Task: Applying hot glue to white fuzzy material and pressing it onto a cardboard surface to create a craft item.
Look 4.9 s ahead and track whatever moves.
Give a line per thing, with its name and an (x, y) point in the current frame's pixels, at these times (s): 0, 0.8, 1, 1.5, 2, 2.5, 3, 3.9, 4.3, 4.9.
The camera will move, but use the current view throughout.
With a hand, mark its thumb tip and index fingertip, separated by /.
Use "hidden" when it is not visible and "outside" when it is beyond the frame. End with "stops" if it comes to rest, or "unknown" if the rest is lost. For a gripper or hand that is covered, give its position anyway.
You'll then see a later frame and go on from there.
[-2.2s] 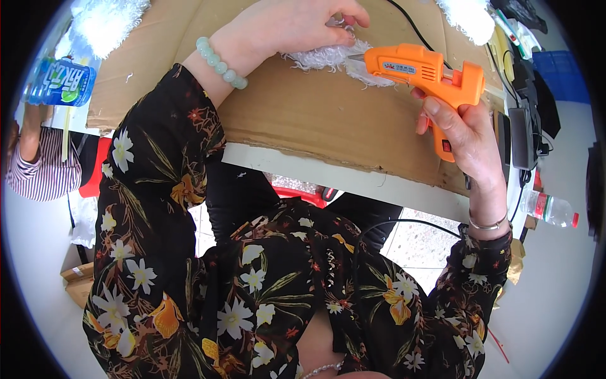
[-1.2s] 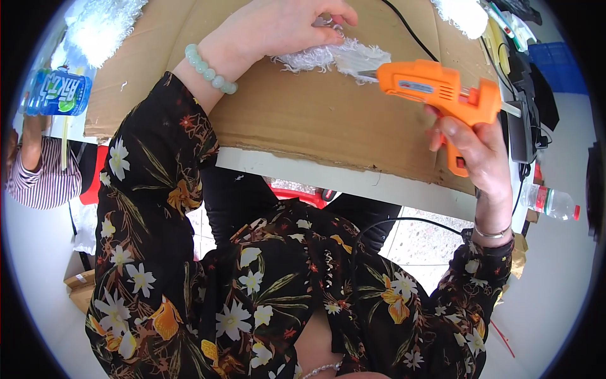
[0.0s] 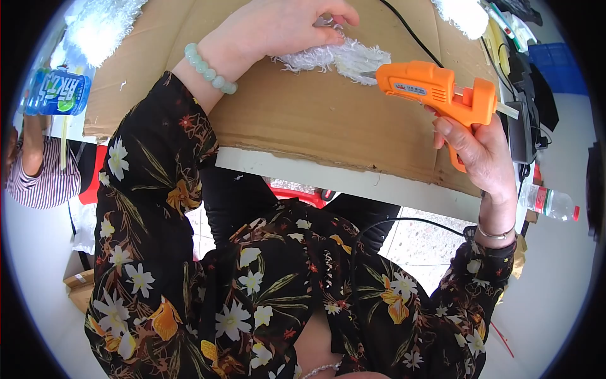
orange hot glue gun: (440, 93) (446, 95) (451, 93) (450, 88) (447, 88) (448, 88) (443, 87) (463, 58) (469, 36) (447, 19)
white fuzzy fabric piece: (333, 59) (336, 59) (334, 59) (333, 60) (329, 60) (330, 60) (325, 59) (328, 51) (382, 65) (403, 77)
left hand: (334, 37)/(342, 19) (338, 36)/(344, 20) (336, 35)/(344, 19) (337, 37)/(344, 22) (333, 39)/(340, 23) (335, 36)/(340, 21) (329, 35)/(335, 21) (320, 24)/(329, 12) (328, 39)/(330, 19) (328, 56)/(333, 51)
right hand: (438, 125)/(430, 101) (441, 129)/(438, 99) (446, 125)/(442, 106) (447, 118)/(439, 100) (444, 118)/(440, 94) (446, 119)/(439, 97) (441, 118)/(433, 98) (475, 76)/(446, 64) (477, 44)/(448, 33) (447, 0)/outside

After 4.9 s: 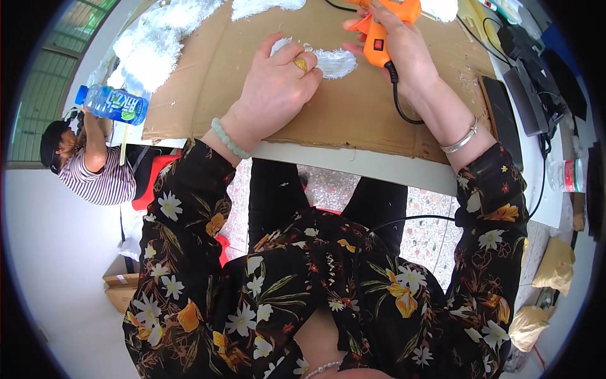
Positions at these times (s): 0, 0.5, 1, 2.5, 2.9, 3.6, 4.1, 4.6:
orange hot glue gun: (383, 17) (339, 14) (338, 17) (339, 20) (341, 21) (337, 22) (342, 22) (368, 21)
left hand: (307, 80)/(310, 75) (302, 78)/(306, 76) (302, 79)/(308, 75) (321, 119)/(306, 87) (313, 130)/(296, 98) (316, 121)/(301, 83) (332, 127)/(321, 87) (330, 111)/(319, 74)
right hand: (372, 2)/(359, 8) outside/(310, 10) (319, 3)/(310, 13) (321, 8)/(315, 6) (317, 6)/(305, 1) (319, 12)/(314, 16) (325, 8)/(316, 10) outside

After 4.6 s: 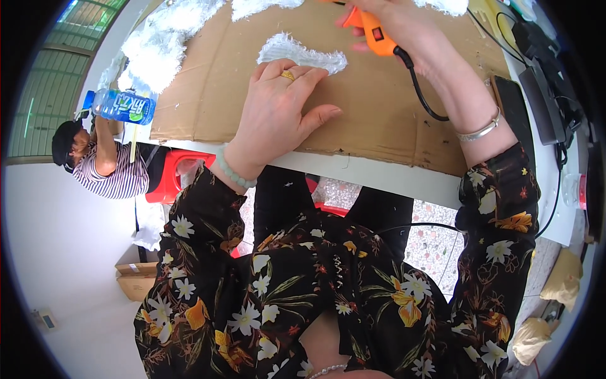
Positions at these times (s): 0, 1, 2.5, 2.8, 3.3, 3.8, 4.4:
orange hot glue gun: (369, 17) (360, 15) (416, 15) (401, 33) (392, 41) stops
white fuzzy fabric piece: (301, 54) (307, 59) (294, 83) (322, 66) (335, 75) (336, 79) (340, 83)
left hand: (334, 110)/(322, 73) (309, 84)/(306, 59) (311, 58)/(324, 40) (315, 38)/(318, 32) (329, 43)/(333, 30) (333, 45)/(338, 34) (337, 51)/(340, 38)
right hand: outside outside/(328, 4) (412, 13)/(395, 19) (402, 41)/(385, 41) (388, 57)/(380, 53) (390, 60)/(385, 58) (389, 57)/(387, 59)

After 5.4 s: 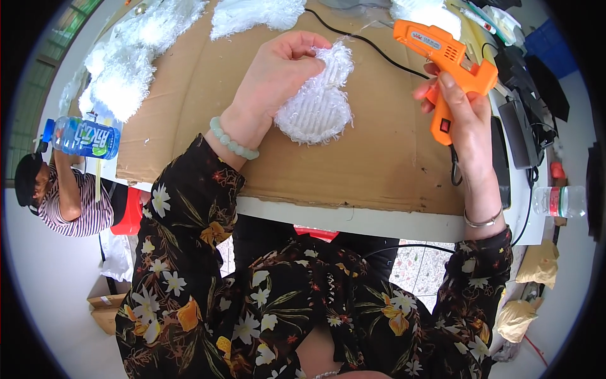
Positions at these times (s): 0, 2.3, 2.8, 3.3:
orange hot glue gun: (447, 62) (466, 55) (442, 55) (428, 65)
white fuzzy fabric piece: (318, 97) (304, 64) (348, 80) (364, 103)
left hand: (323, 64)/(329, 49) (314, 33)/(305, 6) (354, 50)/(344, 15) (380, 72)/(372, 34)
right hand: (440, 77)/(420, 70) (454, 72)/(468, 63) (415, 79)/(419, 67) (390, 88)/(400, 73)

